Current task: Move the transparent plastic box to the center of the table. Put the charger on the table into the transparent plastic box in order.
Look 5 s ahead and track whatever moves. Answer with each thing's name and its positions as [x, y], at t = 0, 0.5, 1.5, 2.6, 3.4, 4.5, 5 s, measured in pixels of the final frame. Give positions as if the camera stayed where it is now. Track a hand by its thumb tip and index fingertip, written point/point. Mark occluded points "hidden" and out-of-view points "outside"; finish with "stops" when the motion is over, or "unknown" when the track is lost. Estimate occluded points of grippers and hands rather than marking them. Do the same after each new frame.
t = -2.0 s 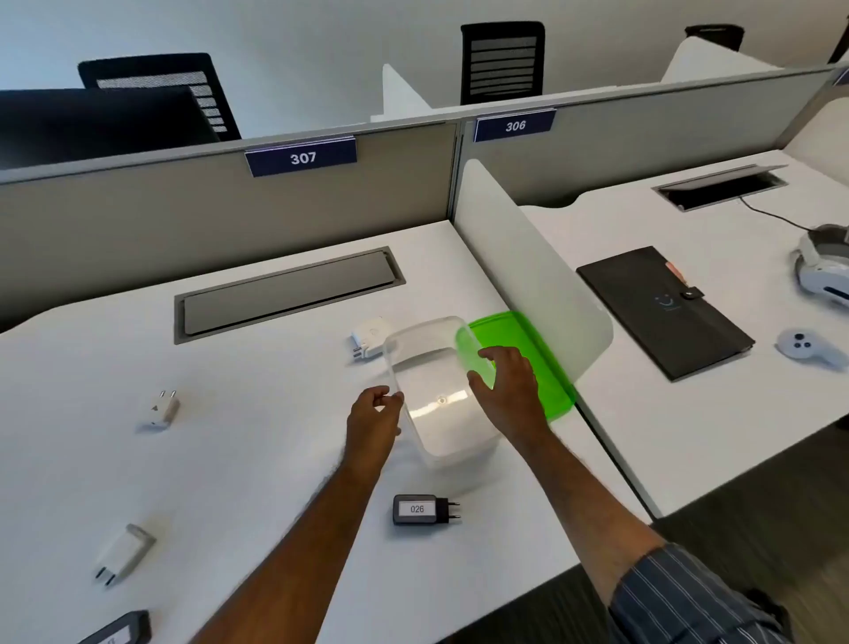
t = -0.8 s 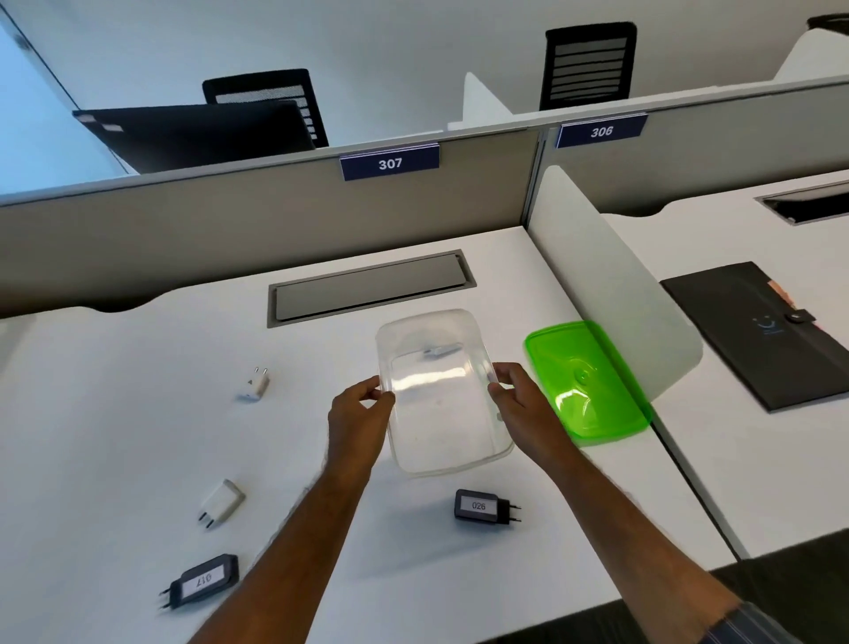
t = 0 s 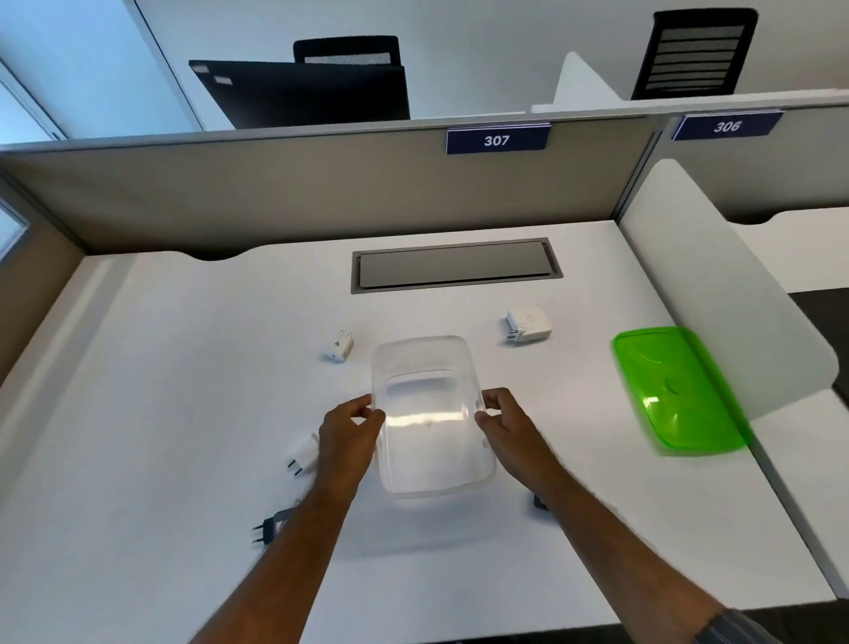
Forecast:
large white square charger: [528, 325] [528, 325] [528, 325] [518, 326] [441, 378] [406, 461] [418, 468]
left hand: [380, 411]/[381, 400] [381, 417]/[379, 406] [371, 387]/[354, 363] [365, 391]/[347, 366] [349, 401]/[343, 384] [373, 418]/[369, 412] [372, 419]/[366, 409]
right hand: [479, 415]/[478, 405] [473, 422]/[474, 411] [509, 351]/[514, 335] [517, 351]/[520, 316] [436, 410]/[444, 362] [407, 488]/[411, 440] [427, 428]/[426, 406]

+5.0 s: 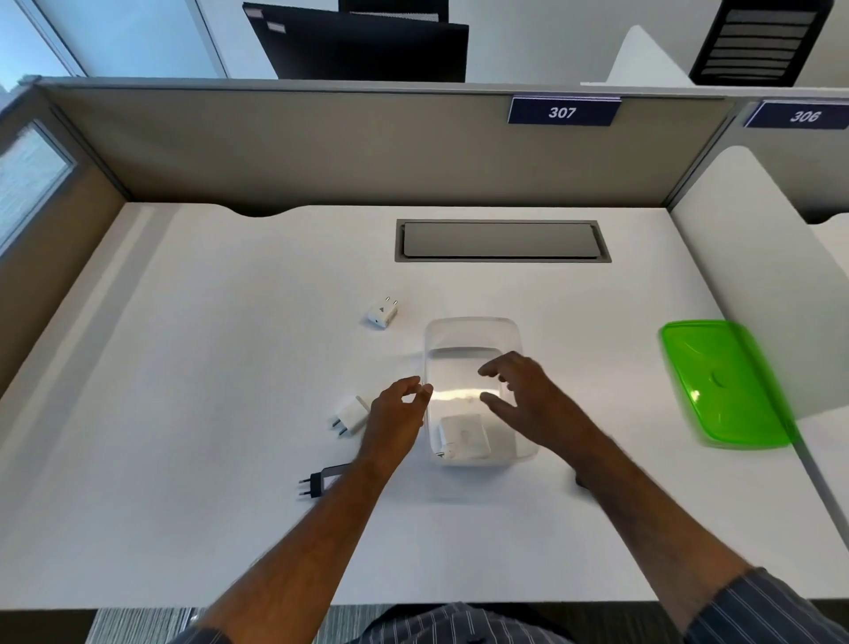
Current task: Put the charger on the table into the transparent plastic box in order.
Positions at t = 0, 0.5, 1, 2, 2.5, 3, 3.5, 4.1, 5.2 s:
black charger labeled 026: [581, 481] [581, 481] [600, 473] [481, 382] [456, 396] [449, 402] stops
black charger labeled 017: [326, 481] [326, 481] [326, 481] [326, 481] [326, 481] [326, 481] [326, 481] [326, 481] [336, 448]
left hand: [425, 385]/[416, 376] [412, 433]/[400, 398] [422, 457]/[405, 416] [424, 463]/[405, 422] [422, 462]/[403, 422] [421, 461]/[402, 421] [421, 456]/[407, 414] [319, 437]/[296, 403] [280, 466]/[253, 436]
right hand: [484, 398]/[483, 377] [574, 459]/[581, 429] [592, 497]/[590, 464] [476, 399]/[471, 369] [463, 412]/[452, 396] [454, 407]/[442, 387] [446, 395]/[437, 381] [373, 434]/[367, 420] [343, 466]/[339, 436]

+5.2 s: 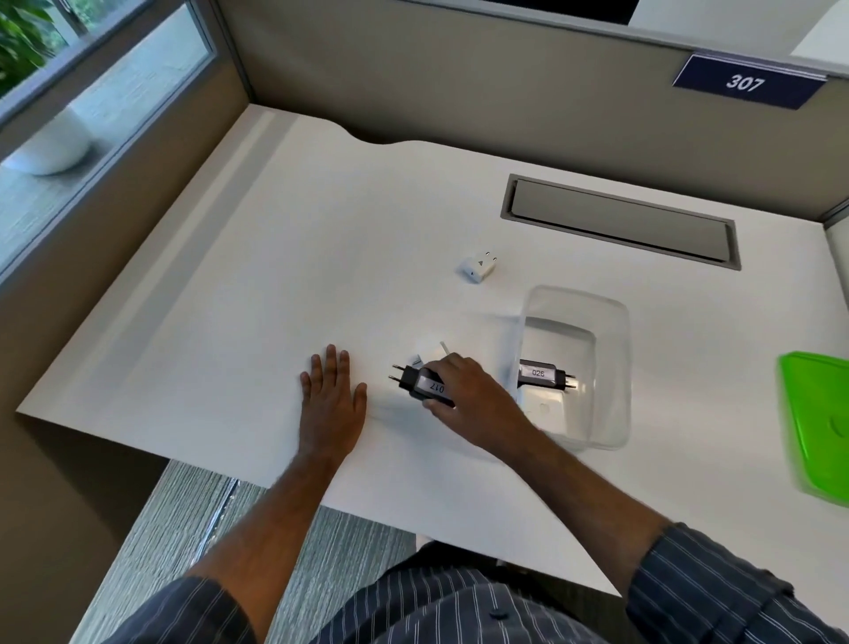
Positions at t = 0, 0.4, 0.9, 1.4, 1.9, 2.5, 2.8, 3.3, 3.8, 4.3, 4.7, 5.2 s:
black charger labeled 017: [430, 385] [526, 343] [564, 349] [551, 348] stops
small plain white charger: [431, 355] [431, 355] [431, 355] [431, 355] [431, 355] [429, 362] [427, 362] [456, 333] [553, 323] [559, 330] [542, 327] [539, 329]
left hand: [358, 388]/[339, 354] [380, 381]/[361, 349] [394, 367]/[374, 335] [394, 366]/[374, 334] [393, 367]/[374, 335] [391, 365]/[373, 333] [391, 366]/[372, 333] [390, 368]/[372, 337] [414, 360]/[395, 330] [456, 344]/[442, 312] stops
right hand: [427, 404]/[427, 375] [523, 362]/[521, 331] [566, 368]/[559, 341] [556, 359]/[549, 331] [541, 331]/[540, 317] [437, 367]/[430, 344] [448, 365]/[433, 351] [466, 344]/[462, 318] [556, 337]/[558, 307] [565, 343]/[567, 325] [544, 339]/[548, 316] [556, 318]/[557, 315]

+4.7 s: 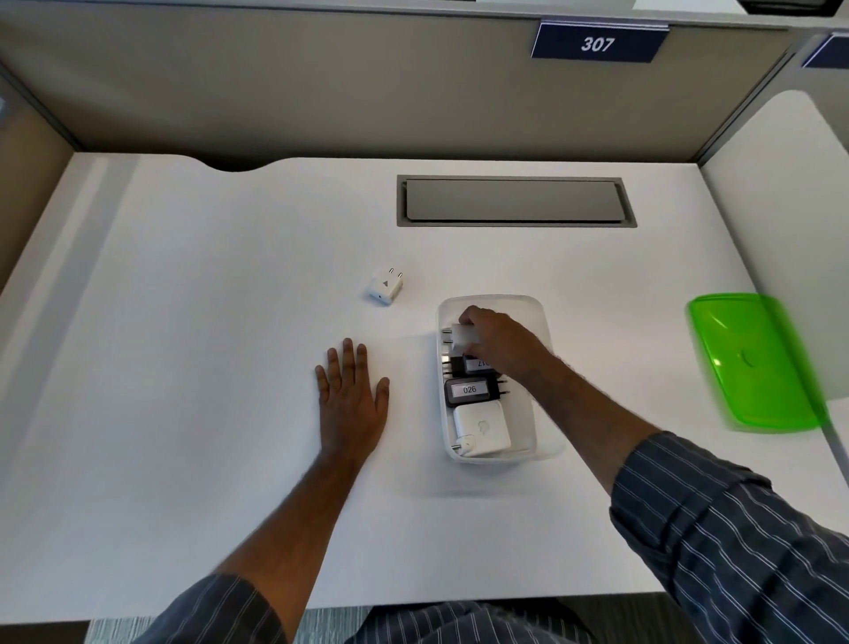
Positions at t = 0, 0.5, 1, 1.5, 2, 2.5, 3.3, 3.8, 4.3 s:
small white charger with mark: [386, 285] [386, 285] [386, 285] [379, 291] [381, 279] [451, 266] [491, 334] stops
right hand: [466, 351]/[466, 325] [471, 330]/[472, 326] [409, 281]/[397, 268] [397, 284]/[378, 283] [396, 278]/[379, 264] [456, 284]/[450, 251] [498, 348]/[501, 333] [498, 341]/[496, 331] [500, 339]/[498, 323]

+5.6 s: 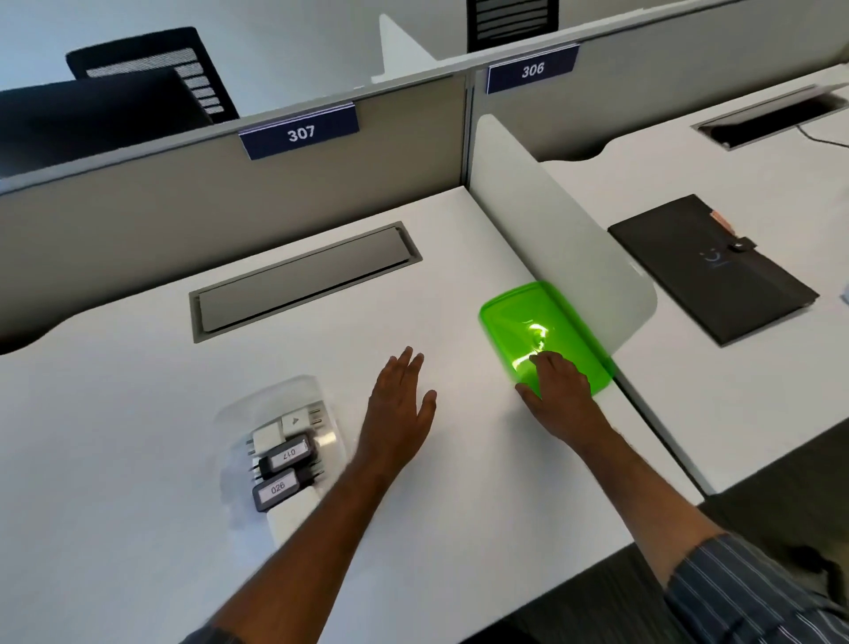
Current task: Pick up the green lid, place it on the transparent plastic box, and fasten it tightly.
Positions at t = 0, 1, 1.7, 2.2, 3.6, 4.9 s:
green plastic lid: [544, 340] [543, 346] [501, 352] [463, 374] [306, 464] [312, 459]
left hand: [432, 392]/[419, 356] [525, 411]/[514, 370] [513, 348]/[498, 343] [460, 398]/[453, 377] [207, 437]/[208, 426] [215, 422]/[217, 418]
right hand: [524, 391]/[538, 366] [598, 381]/[613, 363] [537, 388]/[542, 379] [474, 437]/[485, 406] [307, 447]/[316, 422] [308, 443]/[321, 423]

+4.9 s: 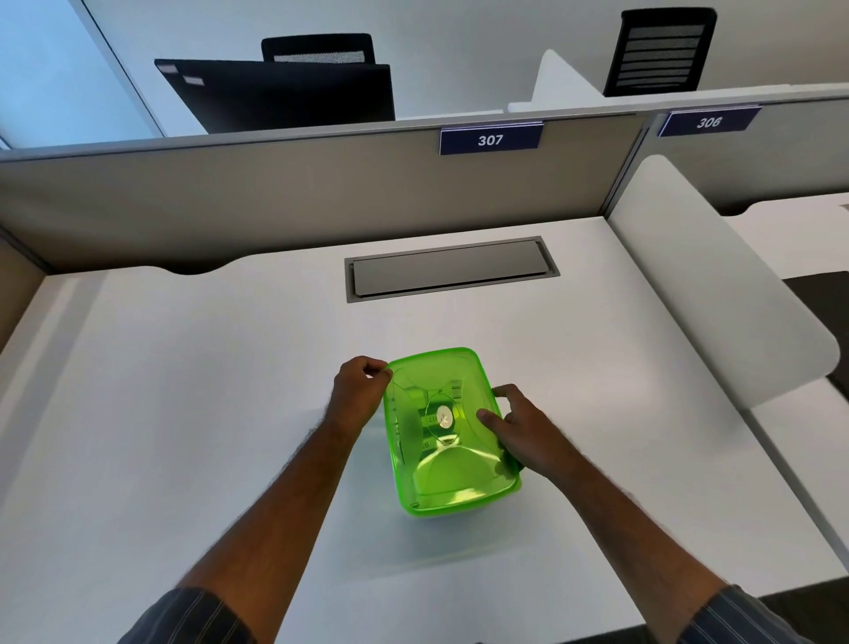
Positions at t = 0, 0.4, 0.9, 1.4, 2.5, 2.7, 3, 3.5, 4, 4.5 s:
left hand: [388, 372]/[387, 370] [387, 373]/[386, 370] [387, 374]/[385, 371] [388, 373]/[386, 370] [388, 373]/[386, 368] [389, 382]/[384, 370] [404, 435]/[387, 421] [420, 491]/[400, 523] [419, 501]/[404, 521] [408, 473]/[393, 506]
right hand: [479, 410]/[487, 396] [496, 453]/[521, 467] [495, 477]/[519, 495] [493, 446]/[518, 470] [454, 334]/[460, 352] [455, 335]/[462, 354] [454, 333]/[460, 353] [455, 334]/[460, 354] [456, 334]/[461, 352] [454, 335]/[467, 354]

